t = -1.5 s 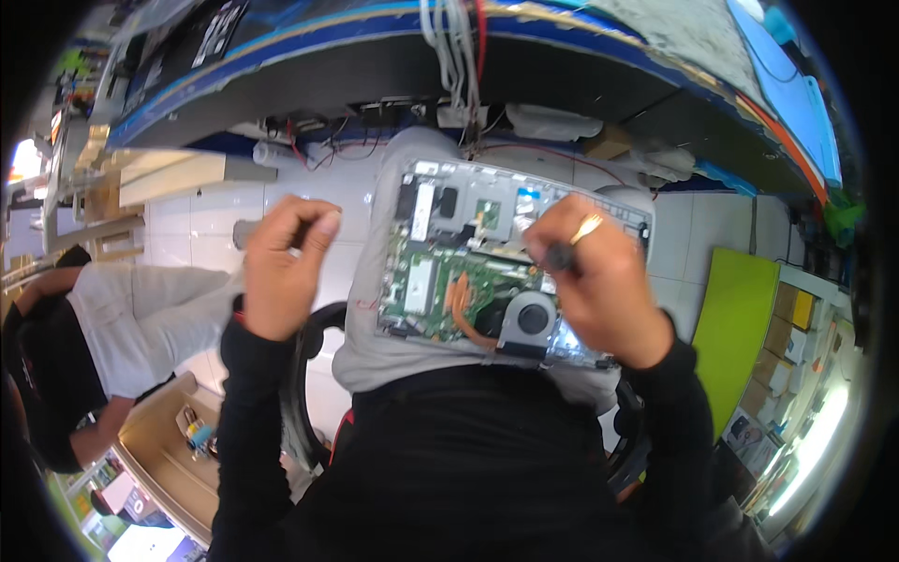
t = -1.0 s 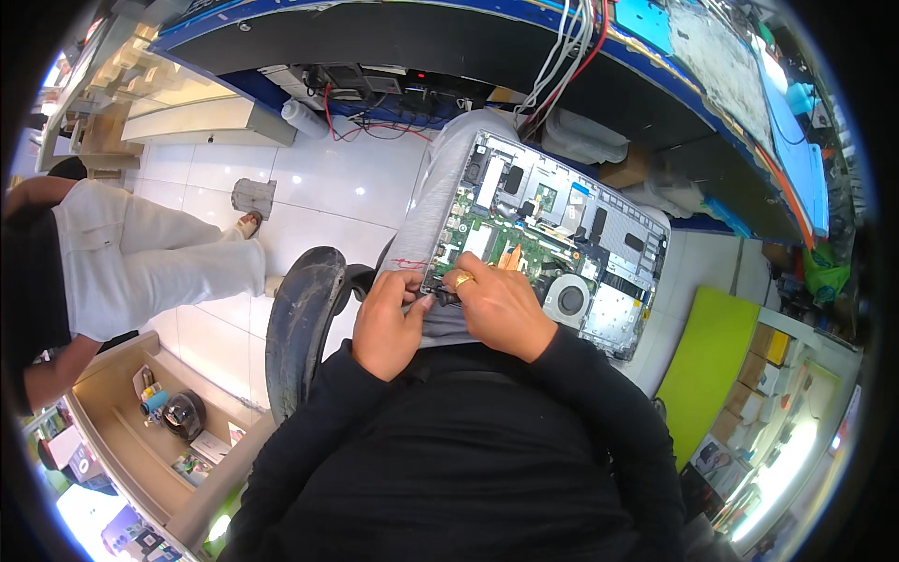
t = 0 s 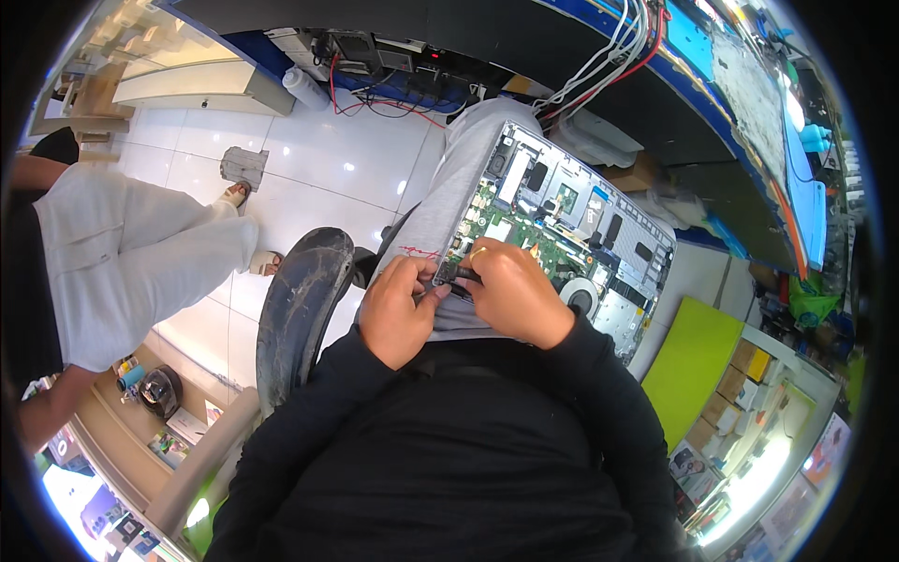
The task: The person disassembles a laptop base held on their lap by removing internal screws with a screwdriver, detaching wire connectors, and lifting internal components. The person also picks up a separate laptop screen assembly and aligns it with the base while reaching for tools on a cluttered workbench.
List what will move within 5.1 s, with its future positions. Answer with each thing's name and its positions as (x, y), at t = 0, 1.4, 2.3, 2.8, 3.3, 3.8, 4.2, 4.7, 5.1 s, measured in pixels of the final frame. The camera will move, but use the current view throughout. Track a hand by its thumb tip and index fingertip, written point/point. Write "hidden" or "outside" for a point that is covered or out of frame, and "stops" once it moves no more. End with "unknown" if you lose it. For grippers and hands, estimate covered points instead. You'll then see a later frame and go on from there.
black and purple screwdriver: (465, 273) (471, 265) (462, 255) (506, 272) (500, 277) (482, 286) (463, 286) (439, 284) (450, 277)
right hand: (474, 281)/(470, 276) (473, 275)/(473, 267) (458, 263)/(464, 251) (503, 278)/(517, 261) (488, 284)/(504, 268) (479, 295)/(482, 267) (481, 295)/(459, 251) (474, 301)/(445, 259) (471, 297)/(450, 258)

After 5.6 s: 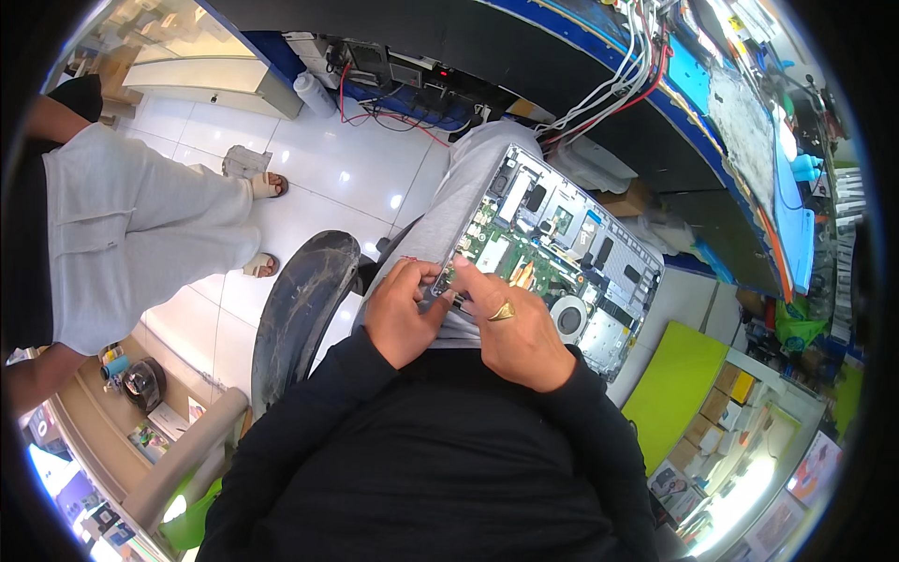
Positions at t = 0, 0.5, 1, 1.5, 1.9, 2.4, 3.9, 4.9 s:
black and purple screwdriver: (458, 292) (455, 286) hidden hidden hidden (463, 302) (447, 273) (438, 281)
right hand: (463, 302)/(463, 255) (470, 306)/(456, 269) (452, 355)/(420, 335) (455, 357)/(433, 336) (470, 336)/(452, 312) (475, 311)/(469, 290) (458, 294)/(446, 242) (444, 291)/(427, 254)

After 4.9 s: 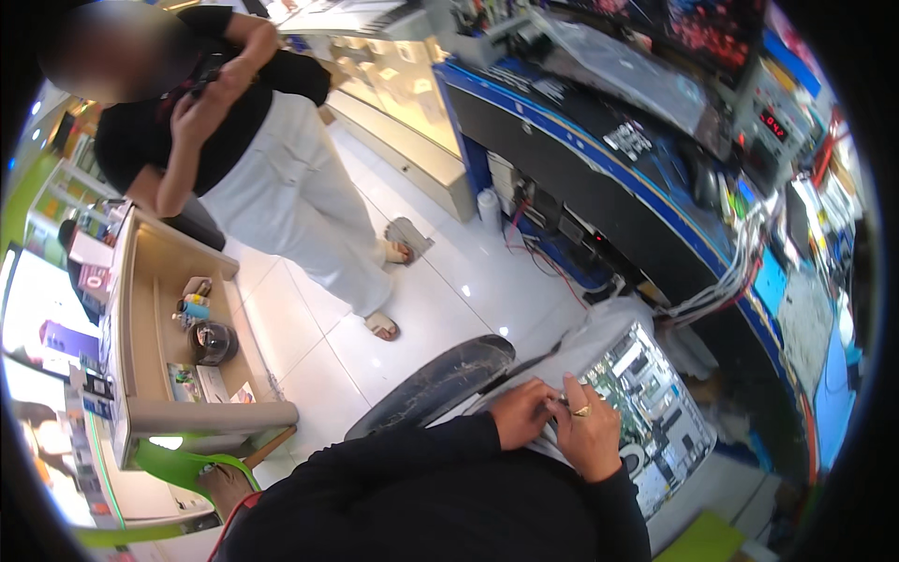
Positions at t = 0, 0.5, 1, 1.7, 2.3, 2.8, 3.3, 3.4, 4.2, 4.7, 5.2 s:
open laptop base: (639, 417) (644, 413) (642, 410) (626, 411) (614, 415) (596, 413) (595, 416) (595, 416) (637, 426) stops
black and purple screwdriver: (560, 399) (567, 408) (561, 403) (678, 422) (674, 481) (793, 395) (826, 313) (826, 310) (736, 418) (625, 486) (656, 516)
left hand: (545, 406)/(555, 398) (555, 407)/(556, 398) (553, 404)/(557, 394) (548, 411)/(556, 404) (576, 344)/(579, 328) (559, 333)/(559, 329) (562, 338)/(562, 333) (561, 339)/(561, 333) (626, 387)/(623, 391) (634, 465)/(634, 478) (619, 456)/(616, 456)
right hand: (560, 407)/(562, 378) (564, 403)/(570, 377) (560, 404)/(564, 383) (673, 422)/(707, 397) (672, 480)/(670, 482) (790, 393)/(791, 393) (825, 319)/(825, 319) (824, 315)/(825, 314) (735, 418)/(742, 405) (624, 491)/(645, 476) (649, 520)/(656, 511)

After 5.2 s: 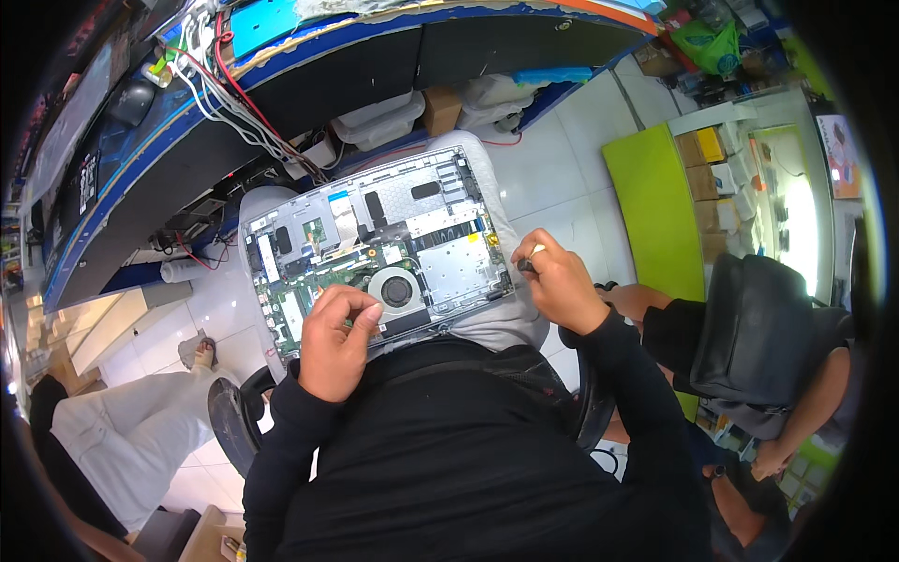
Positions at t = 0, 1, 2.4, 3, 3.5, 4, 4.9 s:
open laptop base: (379, 256) (379, 258) (377, 258) (372, 262) (379, 246) (385, 231) (396, 224)
left hand: (378, 311)/(378, 313) (379, 329)/(377, 327) (397, 330)/(398, 326) (484, 292)/(488, 284) (512, 288)/(508, 280) (517, 269)/(509, 262) (519, 277)/(512, 268)
right hand: (524, 273)/(516, 263) (514, 276)/(507, 264) (524, 279)/(524, 245) (533, 278)/(534, 238) (560, 265)/(560, 229) (533, 253)/(540, 221) (558, 261)/(573, 224)

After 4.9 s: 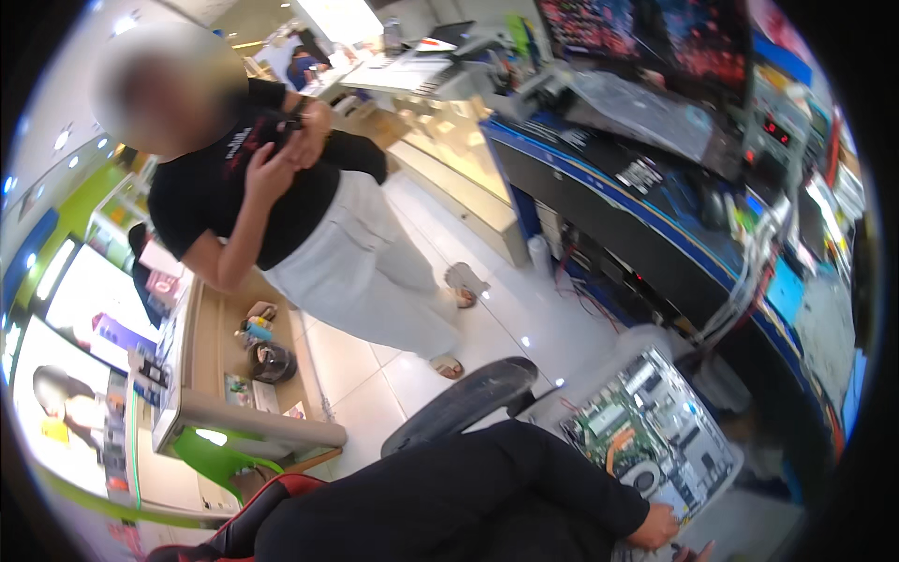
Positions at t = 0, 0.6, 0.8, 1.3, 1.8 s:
left hand: (646, 547)/(651, 538) (648, 524)/(656, 526) (651, 519)/(658, 517) (646, 526)/(654, 520) (650, 529)/(656, 523)
right hand: (681, 561)/(709, 553) (672, 544)/(701, 531) (668, 541)/(698, 529) (675, 550)/(711, 545) (663, 551)/(705, 547)

